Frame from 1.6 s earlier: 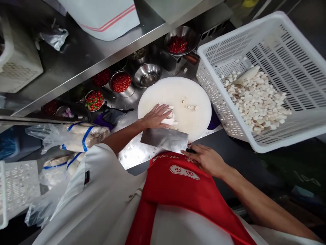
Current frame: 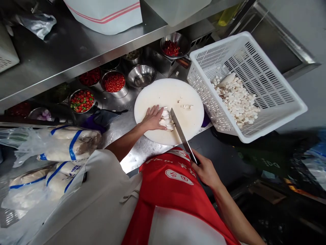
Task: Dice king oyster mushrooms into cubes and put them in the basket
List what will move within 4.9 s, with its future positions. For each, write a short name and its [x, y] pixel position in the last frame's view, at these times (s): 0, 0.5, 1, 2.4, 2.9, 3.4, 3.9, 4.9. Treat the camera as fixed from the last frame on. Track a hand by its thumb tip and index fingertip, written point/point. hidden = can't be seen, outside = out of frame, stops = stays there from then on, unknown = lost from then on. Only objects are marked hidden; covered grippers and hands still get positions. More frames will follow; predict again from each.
steel cleaver with black handle: [180, 131] [177, 124] [180, 118] [173, 118] [171, 116] [167, 109] [161, 109] [163, 108]
left hand: [165, 130]/[162, 108] [165, 127]/[161, 109] [166, 127]/[162, 110] [165, 128]/[159, 110] [164, 129]/[157, 111] [163, 130]/[156, 112] [162, 130]/[157, 112] [159, 131]/[160, 124]
right hand: [193, 162]/[188, 149] [187, 153]/[183, 141] [187, 145]/[184, 136] [182, 141]/[180, 136] [181, 141]/[179, 136] [177, 137]/[175, 131] [170, 131]/[169, 127] [171, 134]/[170, 128]

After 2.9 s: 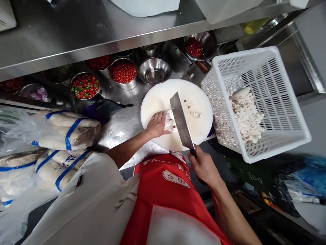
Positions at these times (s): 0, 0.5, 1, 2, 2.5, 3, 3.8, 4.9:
steel cleaver with black handle: [182, 122] [179, 114] [172, 111] [174, 112] [168, 119] [170, 126] [166, 125] [161, 121]
bunch of cut mushroom strips and cubes: [170, 121] [169, 121] [168, 122] [170, 118] [172, 114] [173, 114] [171, 113] [170, 114]
left hand: [170, 133]/[166, 113] [168, 134]/[164, 113] [167, 134]/[165, 114] [165, 134]/[166, 127] [167, 131]/[166, 126] [164, 131]/[163, 127] [161, 128]/[162, 128] [156, 133]/[156, 132]
right hand: [189, 151]/[186, 144] [185, 146]/[183, 138] [177, 137]/[176, 132] [179, 142]/[178, 134] [175, 144]/[174, 138] [179, 157]/[177, 151] [173, 151]/[171, 147] [169, 149]/[168, 146]

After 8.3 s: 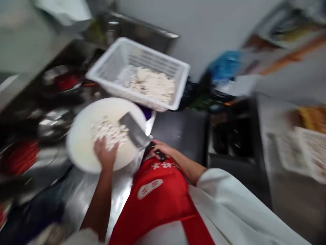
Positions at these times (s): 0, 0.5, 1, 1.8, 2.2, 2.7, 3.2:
steel cleaver with black handle: [135, 131] [129, 145] [137, 114] [166, 81] [155, 96] [140, 115] [121, 122]
bunch of cut mushroom strips and cubes: [110, 133] [115, 131] [117, 100] [152, 72] [150, 83] stops
right hand: [154, 151]/[152, 145] [138, 159]/[140, 155] [154, 132]/[149, 126] [179, 96]/[177, 95] [179, 112]/[174, 110] [156, 125]/[156, 125] [135, 132]/[139, 131]

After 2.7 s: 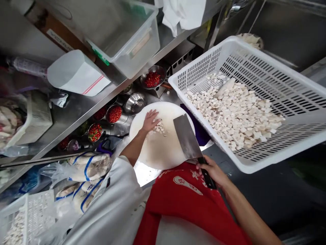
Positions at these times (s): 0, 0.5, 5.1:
steel cleaver with black handle: [187, 138] [167, 131] hidden
left hand: [159, 121]/[159, 115] [154, 142]/[153, 129] unknown
right hand: [198, 163]/[198, 162] [172, 149]/[177, 150] unknown

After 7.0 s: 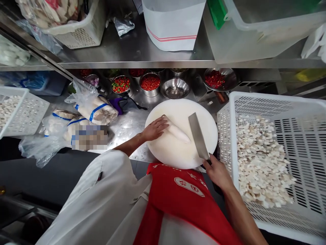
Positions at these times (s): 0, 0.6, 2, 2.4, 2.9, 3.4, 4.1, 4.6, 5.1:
steel cleaver with black handle: [199, 137] [183, 132] [178, 136] [177, 130] [173, 132] [168, 120] [176, 129] stops
left hand: [163, 132]/[169, 126] [171, 133]/[169, 126] [170, 134]/[169, 127] stops
right hand: [203, 160]/[202, 155] [191, 154]/[189, 149] [189, 159]/[187, 158] [186, 154]/[184, 153] [184, 157]/[182, 154] [177, 140]/[176, 140] [183, 152]/[183, 150] [183, 155]/[181, 150] [184, 152]/[183, 153]

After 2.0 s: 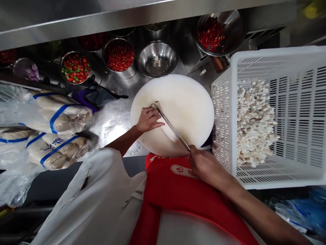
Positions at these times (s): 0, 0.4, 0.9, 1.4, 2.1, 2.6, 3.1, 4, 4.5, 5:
steel cleaver with black handle: [172, 127] [169, 120] [166, 124] [157, 110] [168, 119] [167, 122] [165, 121] [168, 125] [165, 130] [205, 131]
large king oyster mushroom: [165, 125] [167, 121] [166, 118] [165, 116] [168, 119] [167, 118] [167, 117] [167, 117] [167, 116] [170, 120]
left hand: [162, 125]/[160, 117] [161, 126]/[159, 118] [161, 126]/[158, 117] [161, 128]/[158, 118] [162, 128]/[160, 116] [161, 128]/[157, 118] [162, 128]/[158, 118] [163, 130]/[159, 117] [158, 128]/[155, 119] [159, 120]/[171, 115]
right hand: [189, 153]/[185, 151] [184, 147]/[182, 145] [183, 152]/[179, 147] [172, 134]/[171, 132] [181, 143]/[179, 140] [182, 151]/[178, 143] [182, 148]/[181, 147] [182, 151]/[181, 148] [176, 156]/[172, 139] [206, 174]/[205, 170]

